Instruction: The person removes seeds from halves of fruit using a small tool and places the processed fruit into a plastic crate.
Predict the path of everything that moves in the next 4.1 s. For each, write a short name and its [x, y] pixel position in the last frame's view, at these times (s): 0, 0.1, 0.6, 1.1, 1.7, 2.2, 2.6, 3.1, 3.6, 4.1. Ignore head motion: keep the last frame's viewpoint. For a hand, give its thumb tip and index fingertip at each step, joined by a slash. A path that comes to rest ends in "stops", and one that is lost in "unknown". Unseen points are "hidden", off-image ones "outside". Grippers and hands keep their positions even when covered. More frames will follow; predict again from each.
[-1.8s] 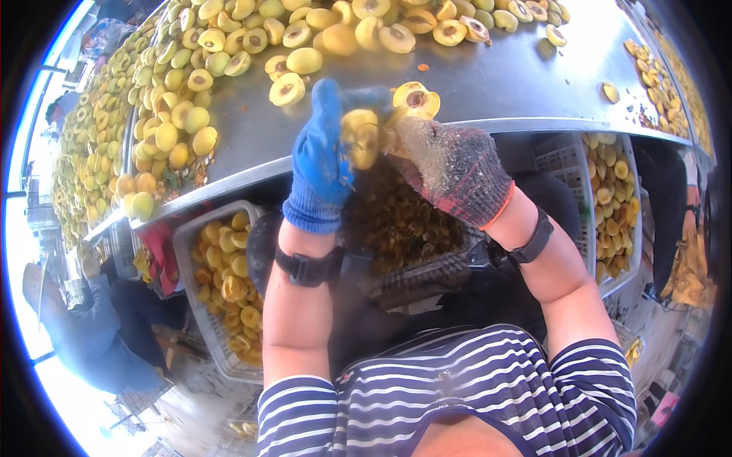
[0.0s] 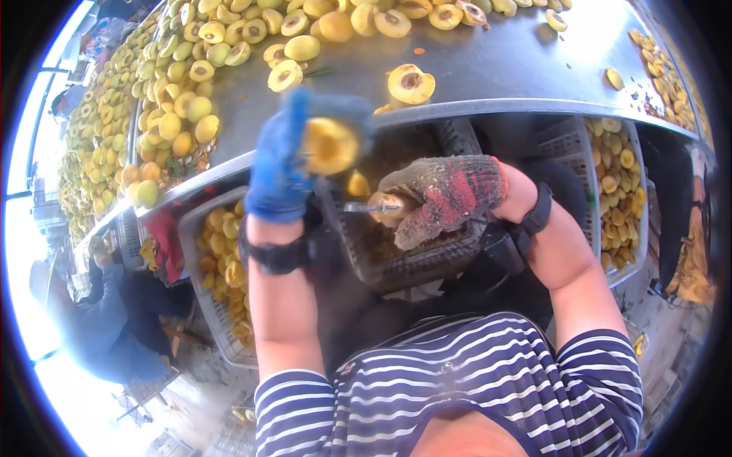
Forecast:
small pitting tool with wooden handle: [380, 208] [393, 201] [394, 150] [403, 79] [389, 72] [388, 80] [364, 104] [363, 98] [352, 104] [356, 122]
yellow peach half: [329, 146] [252, 177] hidden hidden hidden hidden hidden hidden hidden hidden
yellow peach half: [285, 77] [285, 77] [288, 70] [367, 98] [363, 84] [370, 84] [325, 86] [339, 83] [333, 86] [342, 93]
left hand: [319, 101]/[370, 122] [203, 139]/[261, 129] [305, 75]/[283, 61] [387, 124]/[360, 48] [343, 66]/[364, 57] [341, 68]/[353, 56] [289, 65]/[329, 36] [317, 77]/[329, 46] [303, 81]/[322, 51] [309, 55]/[343, 55]
right hand: [401, 240]/[374, 221] [416, 237]/[401, 217] [396, 189]/[393, 156] [373, 112]/[382, 106] [363, 96]/[368, 86] [362, 99]/[363, 93] [362, 135]/[368, 107] [346, 129]/[363, 115] [340, 133]/[342, 120] [343, 155]/[342, 156]

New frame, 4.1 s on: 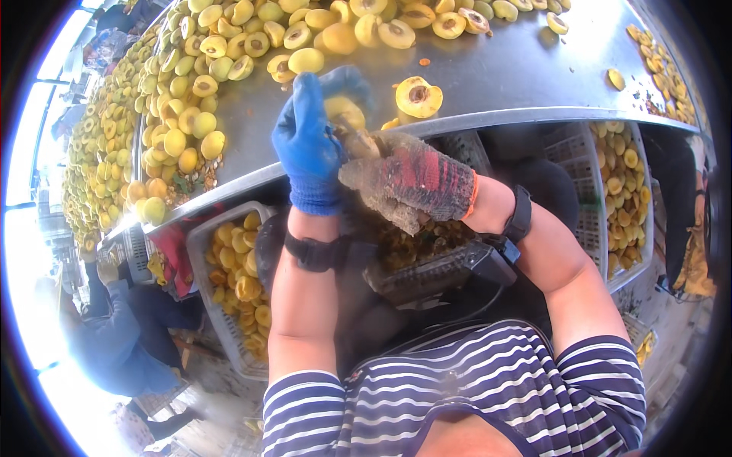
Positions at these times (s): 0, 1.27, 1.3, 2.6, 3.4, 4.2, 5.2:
small pitting tool with wooden handle: [359, 144] [386, 236] [387, 234] [397, 129] [372, 155] [382, 191] [492, 44]
yellow peach half: [343, 115] [344, 222] [317, 227] hidden hidden hidden hidden
yellow peach half: [419, 97] [419, 97] [419, 97] [363, 121] [353, 134] [384, 166] hidden
left hand: [307, 77]/[342, 75] [364, 195]/[377, 190] [325, 198]/[344, 191] [358, 92]/[354, 70] [326, 89]/[360, 97] [388, 131]/[405, 141] [332, 110]/[331, 95]
right hand: [348, 179]/[347, 178] [406, 273]/[386, 264] [415, 270]/[394, 260] [386, 166]/[403, 140] [355, 191]/[346, 164] [378, 209]/[357, 202] [480, 66]/[479, 52]

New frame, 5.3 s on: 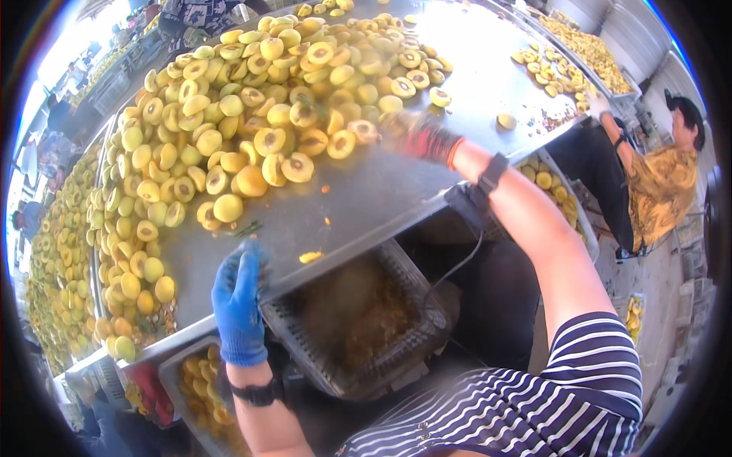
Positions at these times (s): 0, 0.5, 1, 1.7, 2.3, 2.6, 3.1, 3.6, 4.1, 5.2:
small pitting tool with wooden handle: [389, 126] [339, 95] [194, 100] [226, 175] [189, 219] [189, 225] [281, 264] [292, 254] [292, 258] [292, 252]
yellow peach half: hidden hidden hidden hidden hidden hidden [255, 256] [269, 249] [266, 255] [290, 280]
heap of yellow peach halves: [297, 103] [283, 111] [213, 172] [241, 207] [214, 197] [256, 162] stops
left hand: [252, 257]/[252, 244] [243, 266]/[247, 253] [239, 278]/[241, 260] [228, 285]/[233, 266] [209, 273]/[207, 257] [210, 271]/[170, 255] [208, 246]/[250, 223] [242, 239]/[257, 214] [258, 265]/[241, 232] [284, 274]/[278, 246]
right hand: [387, 142]/[389, 127] [339, 105]/[346, 100] [195, 118]/[197, 102] [235, 188]/[224, 176] [198, 228]/[203, 208] [186, 249]/[201, 236] [284, 291]/[285, 261] [307, 282]/[301, 254] [292, 282]/[295, 266] [299, 280]/[291, 252]

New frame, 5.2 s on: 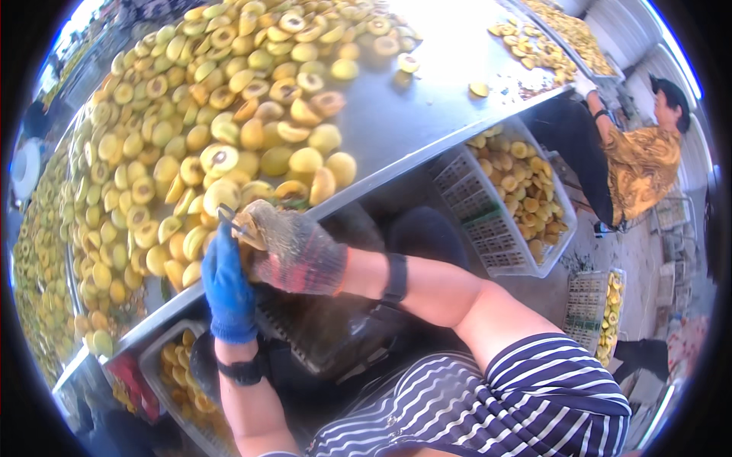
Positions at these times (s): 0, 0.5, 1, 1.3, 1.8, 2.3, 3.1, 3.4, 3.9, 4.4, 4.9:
small pitting tool with wooden handle: [242, 226] [260, 244] [261, 257] [263, 255] [263, 272] [256, 270] [268, 293] [281, 299] [310, 288] [304, 271] [289, 258]
yellow peach half: [246, 258] [234, 250] [236, 264] [241, 261] [240, 257] [238, 253] [258, 278] [172, 350] hidden hidden hidden
yellow peach half: [193, 273] [193, 273] [193, 273] [193, 273] [193, 273] [193, 273] [193, 273] [193, 273] [206, 246] [201, 241] [227, 253]
left hand: [240, 252]/[232, 224] [237, 231]/[221, 204] [246, 244]/[233, 218] [243, 245]/[235, 222] [235, 238]/[239, 224] [211, 233]/[232, 226] [245, 242]/[266, 252] [143, 332]/[155, 312] [228, 243]/[214, 236] [212, 238]/[194, 238] [210, 238]/[213, 235]
right hand: [252, 256]/[241, 227] [278, 255]/[271, 236] [280, 261]/[273, 252] [284, 260]/[277, 252] [265, 295]/[248, 280] [260, 295]/[238, 274] [292, 310]/[270, 309] [307, 327]/[277, 319] [331, 292]/[321, 280] [327, 268]/[325, 265] [307, 260]/[300, 249]

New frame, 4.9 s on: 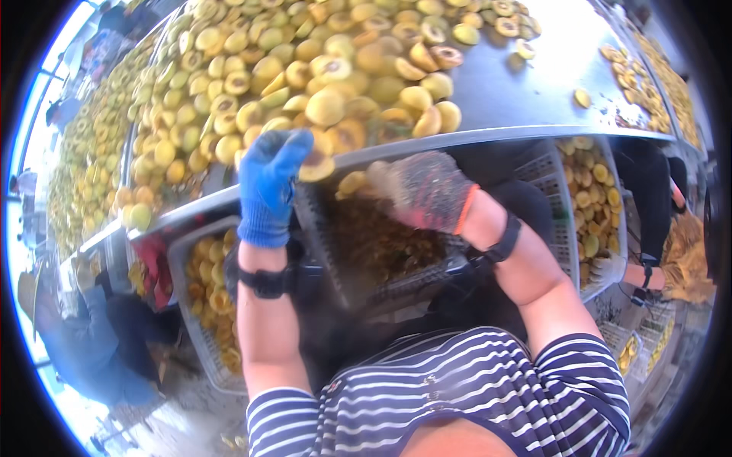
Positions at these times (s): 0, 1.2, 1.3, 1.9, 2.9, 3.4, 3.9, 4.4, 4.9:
small pitting tool with wooden handle: [371, 185] [371, 185] [372, 183] hidden [420, 204] [377, 144] [341, 168] [352, 149] [341, 163]
yellow peach half: [313, 159] [317, 161] [317, 161] hidden [365, 171] [335, 151] [340, 141] [324, 141] [323, 145]
left hand: [301, 140]/[304, 140] [300, 154]/[302, 126] [308, 151]/[308, 124] [347, 194]/[351, 187] [359, 144]/[378, 137] [333, 143]/[317, 111] [339, 139]/[336, 111] [323, 123]/[325, 98] [299, 130]/[315, 110]
right hand: [387, 192]/[384, 181] [388, 204]/[387, 180] [389, 201]/[388, 178] [396, 213]/[401, 207] [429, 209]/[426, 199] [364, 177]/[374, 144] [337, 188]/[339, 167] [346, 178]/[357, 159] [336, 194]/[336, 174]

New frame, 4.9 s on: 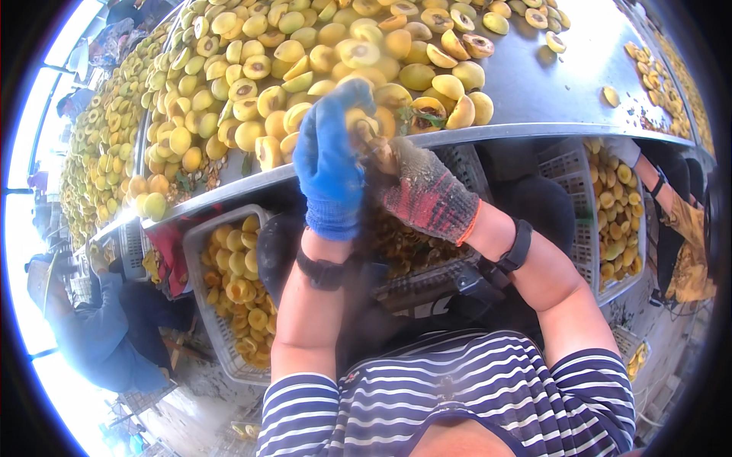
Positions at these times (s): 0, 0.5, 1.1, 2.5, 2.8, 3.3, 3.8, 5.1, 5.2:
small pitting tool with wooden handle: [377, 149] [380, 166] [383, 187] [399, 125] [420, 114] [380, 131] [365, 143] [435, 131] [439, 128]
yellow peach half: [360, 128] [368, 136] [383, 157] hidden hidden hidden hidden hidden hidden
yellow peach half: hidden hidden hidden [263, 135] [288, 129] [341, 120] [341, 128] hidden hidden
left hand: [336, 110]/[352, 89] [336, 99]/[374, 95] [379, 115]/[404, 134] [274, 140]/[257, 124] [400, 147]/[378, 90] [335, 111]/[334, 87] [336, 127]/[327, 100] [376, 109]/[380, 117] [379, 122]/[377, 131]
right hand: [371, 181]/[372, 159] [368, 209]/[363, 194] [382, 226]/[363, 222] [389, 192]/[394, 188] [422, 125]/[410, 126] [372, 159]/[381, 127] [357, 175]/[359, 142] [489, 182]/[469, 156] [496, 186]/[482, 161]

